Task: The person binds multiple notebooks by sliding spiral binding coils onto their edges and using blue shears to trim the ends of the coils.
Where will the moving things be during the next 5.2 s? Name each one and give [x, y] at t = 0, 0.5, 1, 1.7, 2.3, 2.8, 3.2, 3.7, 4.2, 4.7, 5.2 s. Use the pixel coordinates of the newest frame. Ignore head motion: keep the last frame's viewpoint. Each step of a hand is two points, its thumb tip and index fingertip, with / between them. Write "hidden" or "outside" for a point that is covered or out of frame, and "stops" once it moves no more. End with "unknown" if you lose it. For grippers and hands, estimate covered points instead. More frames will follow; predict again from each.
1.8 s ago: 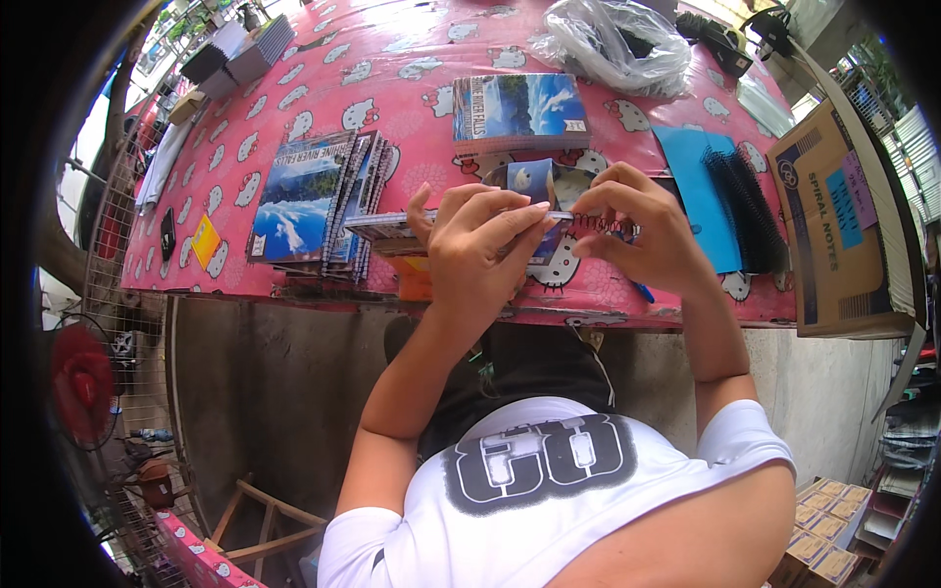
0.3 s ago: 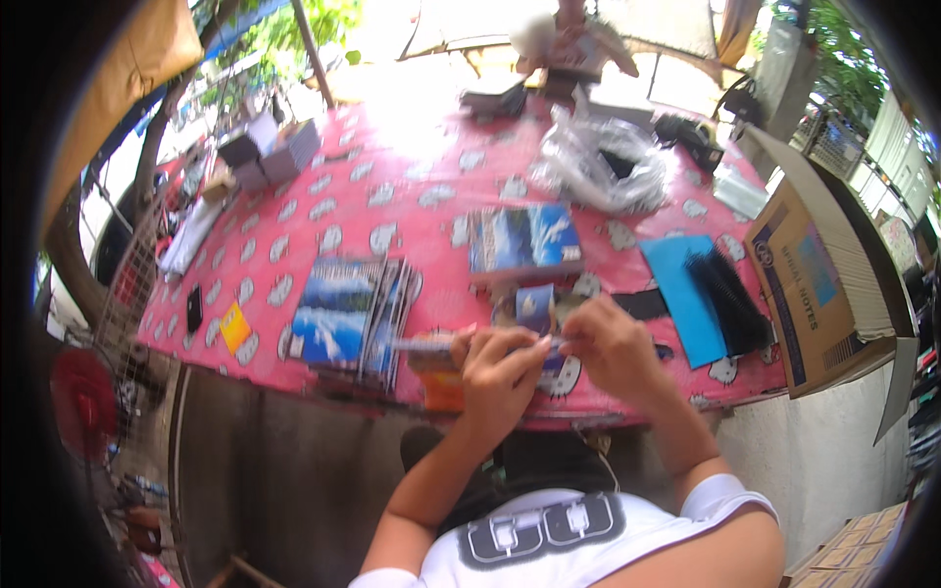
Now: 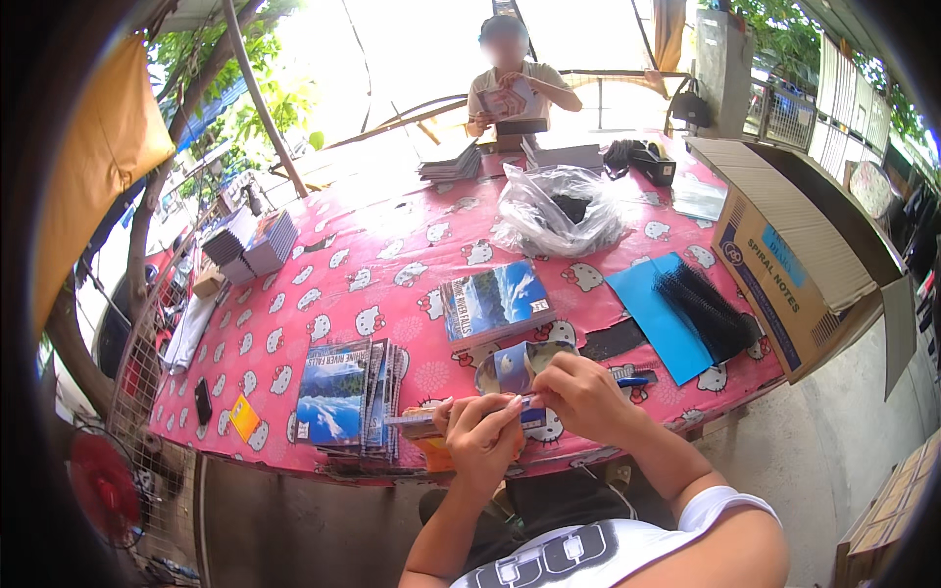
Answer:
waterfall-cover notebook: [450, 420] [441, 425] [458, 421] [475, 411] [468, 406] [476, 403] [478, 402] [479, 396] [472, 400] [436, 413] [437, 413]
blue-strapped sandal: [522, 365] [522, 365] [519, 345] [555, 356] [490, 344] [484, 341] [454, 361] [426, 361] [508, 365] stops
blue shears: [632, 381] [632, 381] [632, 381] [632, 381] [632, 381] [632, 381] [632, 381] [632, 381] [632, 381] [594, 407] [521, 480]
black spiral coil: [541, 400] [533, 410] [555, 399] [569, 395] [540, 374] [510, 378] [492, 381] [480, 375] [468, 386] [494, 410] [494, 408]
left hand: [517, 412]/[517, 406] [514, 420]/[496, 395] [517, 416]/[495, 403] [507, 409]/[477, 383] [467, 407]/[442, 399] [454, 405]/[422, 396] [443, 408]/[408, 397] [414, 412]/[390, 390] [408, 401]/[397, 397] [487, 452]/[472, 449] [472, 458]/[468, 456]
right hand: [535, 402]/[540, 385] [535, 413]/[534, 398] [552, 367]/[551, 345] [541, 375]/[518, 347] [517, 367]/[493, 339] [498, 368]/[476, 348] [479, 376]/[454, 355] [458, 373]/[429, 353] [546, 381]/[540, 350] [592, 421]/[591, 394] [536, 467]/[521, 475]

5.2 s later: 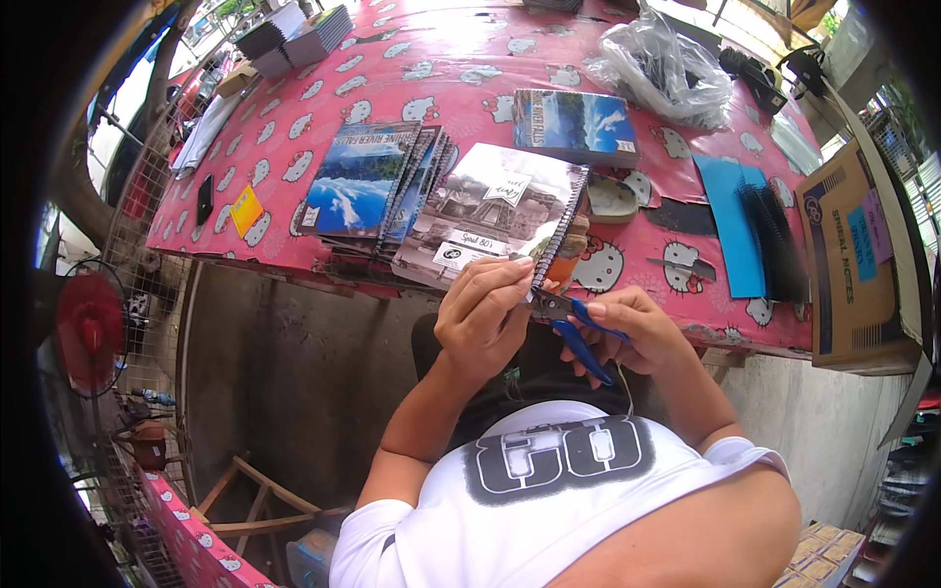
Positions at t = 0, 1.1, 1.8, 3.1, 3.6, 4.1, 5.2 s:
waterfall-cover notebook: [493, 215] [356, 174] stops
waterfall-cover notebook: [575, 122] [612, 113] [527, 209] [511, 230] [510, 237] [515, 222] [523, 228]
blue-strapped sandal: [607, 198] [607, 198] [607, 198] [607, 198] [607, 198] [607, 198] [574, 188]
blue shears: [578, 326] [655, 267] stops
black spiral coil: [560, 231] [399, 175] stops
black spiral coil: hidden hidden hidden [645, 242] [635, 258] [645, 228] [657, 245]
left hand: [523, 281]/[523, 276] [364, 167]/[335, 152] [475, 210]/[425, 149] [584, 259]/[589, 238] [578, 280]/[590, 264] [593, 234]/[590, 213] [589, 252]/[586, 214]
right hand: [596, 316]/[570, 320] [645, 127]/[666, 118] [587, 257]/[580, 229] [637, 253]/[628, 229] [627, 270]/[614, 257] [634, 237]/[626, 218] [602, 216]/[610, 191]

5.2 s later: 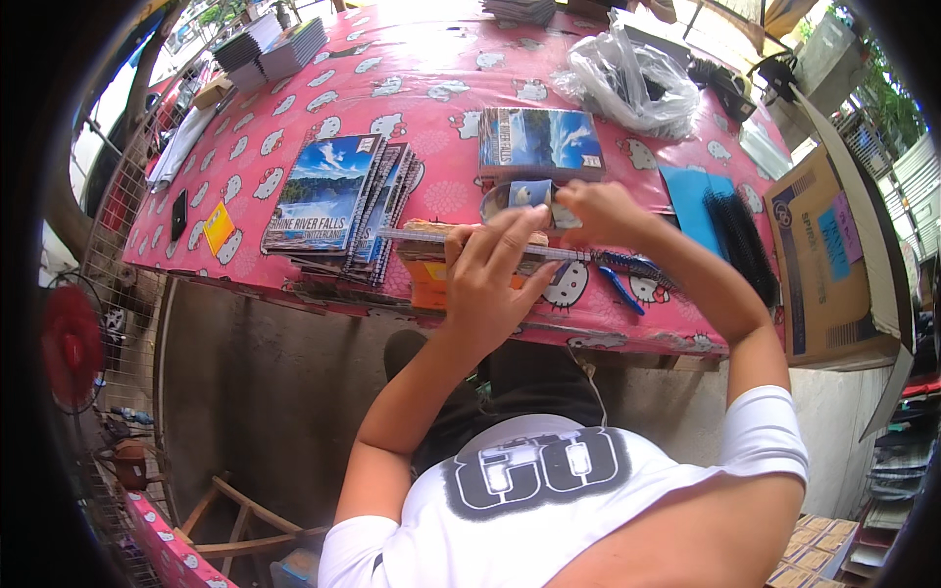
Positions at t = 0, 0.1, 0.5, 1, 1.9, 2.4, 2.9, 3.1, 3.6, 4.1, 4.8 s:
waterfall-cover notebook: [478, 247] [476, 246] [468, 240] [490, 243] [487, 242] [491, 235] [423, 206] [448, 236] [453, 232] [277, 204] [320, 201]
waterfall-cover notebook: [540, 141] [540, 141] [540, 141] [540, 141] [540, 141] [540, 141] [540, 141] [540, 141] [540, 141] [540, 141] [563, 131]
blue-strapped sandal: [532, 203] [532, 198] [578, 197] [575, 168] [459, 187] [453, 184] [534, 208] stops
blue shears: [620, 276] [620, 276] [620, 276] [620, 276] [620, 276] [620, 276] [611, 271] [610, 274] [543, 338] [618, 284] [618, 284]
black spiral coil: [617, 260] [617, 260] [592, 241] [545, 235] [503, 226] [480, 222] [430, 198] [512, 251] [519, 246] [271, 165] hidden
left hand: [547, 267]/[542, 230] [545, 263]/[532, 229] [545, 249]/[527, 232] [507, 243]/[474, 226] [453, 222]/[423, 202] [417, 234]/[401, 207] [437, 301]/[397, 300] [507, 301]/[494, 283] [492, 296]/[491, 291] [175, 112]/[183, 120] [380, 153]/[354, 130]
right hand: [562, 230]/[570, 204] [563, 234]/[573, 207] [604, 235]/[586, 198] [563, 215]/[550, 184] [519, 208]/[491, 163] [498, 195]/[497, 173] [606, 278]/[623, 244] [595, 288]/[603, 255] [559, 327]/[540, 334] [602, 266]/[614, 237] [616, 142]/[627, 132]

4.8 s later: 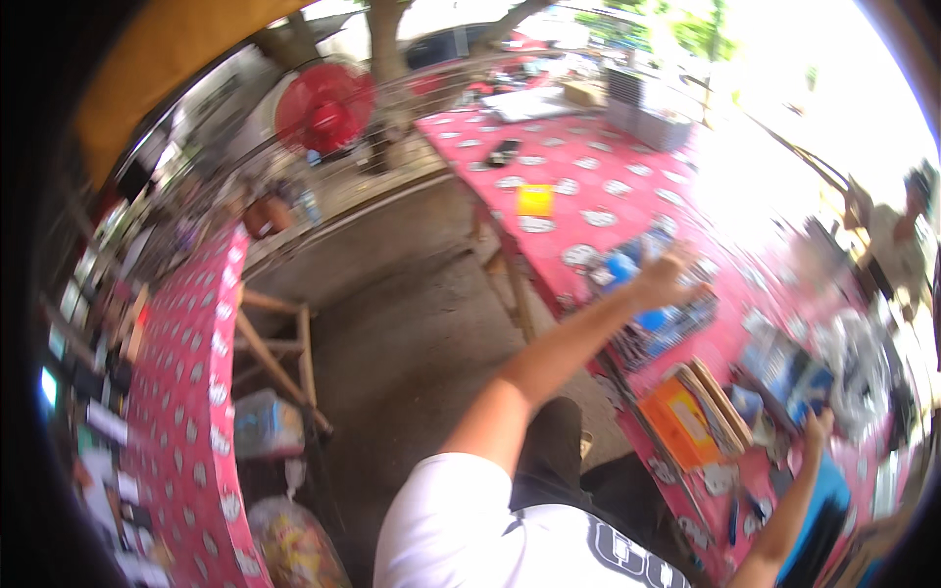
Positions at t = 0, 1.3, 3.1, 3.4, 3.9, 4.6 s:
waterfall-cover notebook: [790, 375] [711, 407] [740, 419] [745, 420] [750, 409] [752, 408]
black spiral coil: hidden hidden [744, 482] [747, 479] [764, 471] [756, 463]
left hand: [710, 294]/[700, 258] [672, 339]/[668, 316] [710, 472]/[726, 462] [728, 464]/[745, 446] [740, 450]/[748, 442] [740, 451]/[748, 445]
right hand: [809, 411]/[821, 409] [697, 473]/[751, 443] [745, 485]/[749, 471] [749, 486]/[755, 473] [758, 471]/[769, 456] [757, 462]/[767, 458]

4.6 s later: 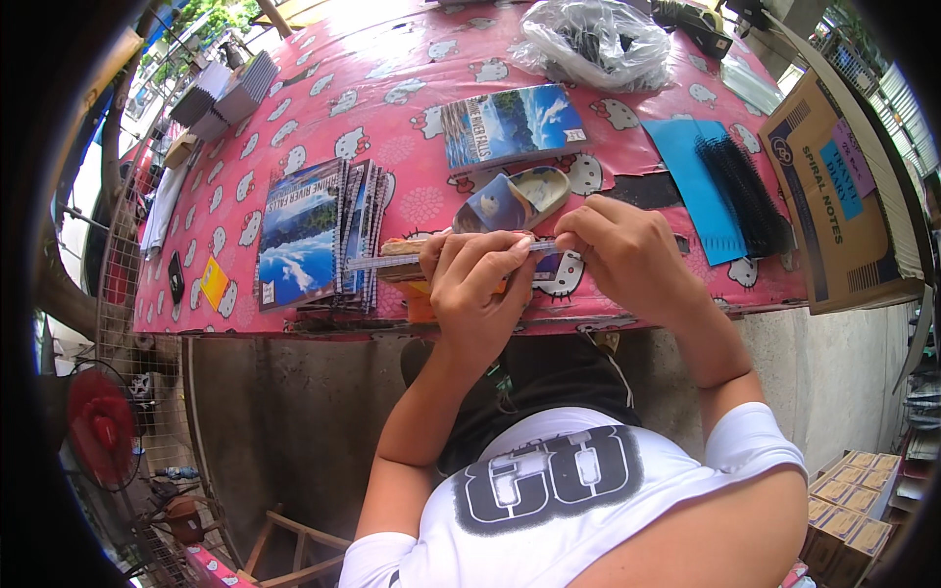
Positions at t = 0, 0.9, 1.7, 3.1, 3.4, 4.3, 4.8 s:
waterfall-cover notebook: [441, 259] [454, 255] [470, 243] [470, 246] [485, 244] stops
blue-strapped sandal: [512, 200] [512, 200] [507, 185] [550, 174] [479, 182] [442, 175] [516, 197]
black spiral coil: [566, 244] [582, 239] [598, 225] [543, 231] [538, 216] [509, 223] [506, 213]
left hand: [531, 257]/[526, 250] [531, 255]/[526, 251] [508, 247]/[480, 216] [472, 248]/[439, 230] [448, 248]/[402, 232] [396, 250]/[370, 226] [395, 242]/[380, 225]
right hand: [562, 247]/[568, 231] [555, 247]/[556, 235] [549, 209]/[548, 188] [534, 200]/[519, 156] [505, 197]/[486, 161] [459, 207]/[427, 178] [585, 200]/[576, 182]

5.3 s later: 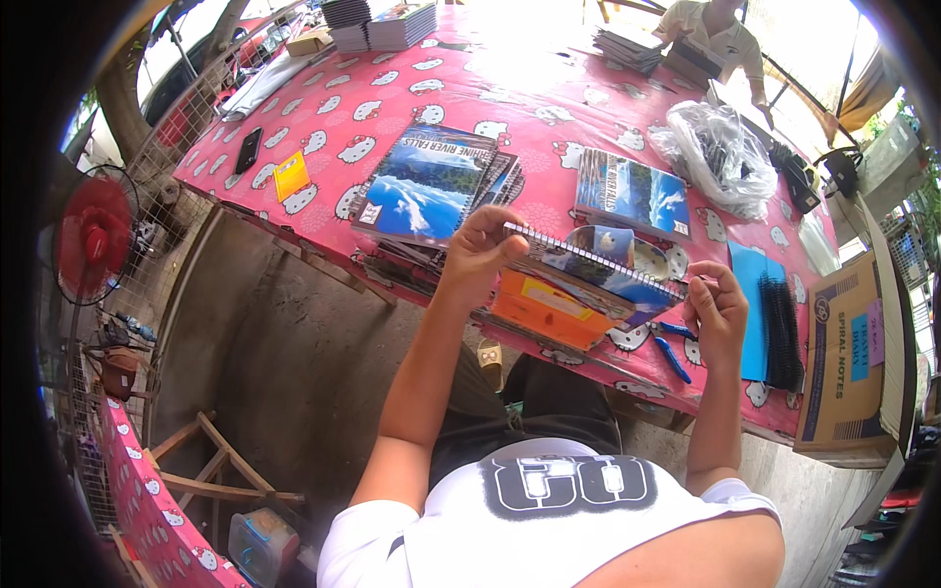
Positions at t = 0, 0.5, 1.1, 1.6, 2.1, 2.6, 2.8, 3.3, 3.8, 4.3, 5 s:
waterfall-cover notebook: [595, 279] [597, 278] [574, 227] [544, 261] [450, 139] [436, 173] stops
waterfall-cover notebook: [632, 191] [632, 191] [632, 191] [632, 191] [632, 191] [636, 193] [670, 182] [607, 250] [555, 267] [599, 273] [590, 288]
blue shears: [670, 345] [670, 345] [679, 342] [642, 354] [688, 325] [702, 334] [702, 334] [702, 334] [702, 334] [702, 334] hidden
black spiral coil: [603, 257] [603, 262] [599, 242] [605, 284] [517, 171] [486, 190] stops
black spiral coil: hidden hidden hidden hidden hidden hidden hidden hidden hidden [766, 287] [671, 333]
left hand: [524, 240]/[516, 224] [516, 238]/[514, 227] [578, 307]/[545, 293] [585, 332]/[591, 323] [344, 157]/[338, 179] [355, 179]/[328, 178] [421, 175]/[381, 153] [534, 243]/[516, 204] [530, 269]/[474, 198] [631, 284]/[658, 250] [619, 338]/[628, 325]
right hand: [693, 280]/[692, 267] [694, 283]/[700, 269] [667, 352]/[682, 324] [620, 375]/[628, 337] [663, 335]/[679, 311] [667, 204]/[691, 206] [680, 204]/[707, 201] [631, 309]/[637, 271] [675, 301]/[698, 274] [766, 283]/[770, 287] [667, 343]/[665, 320]

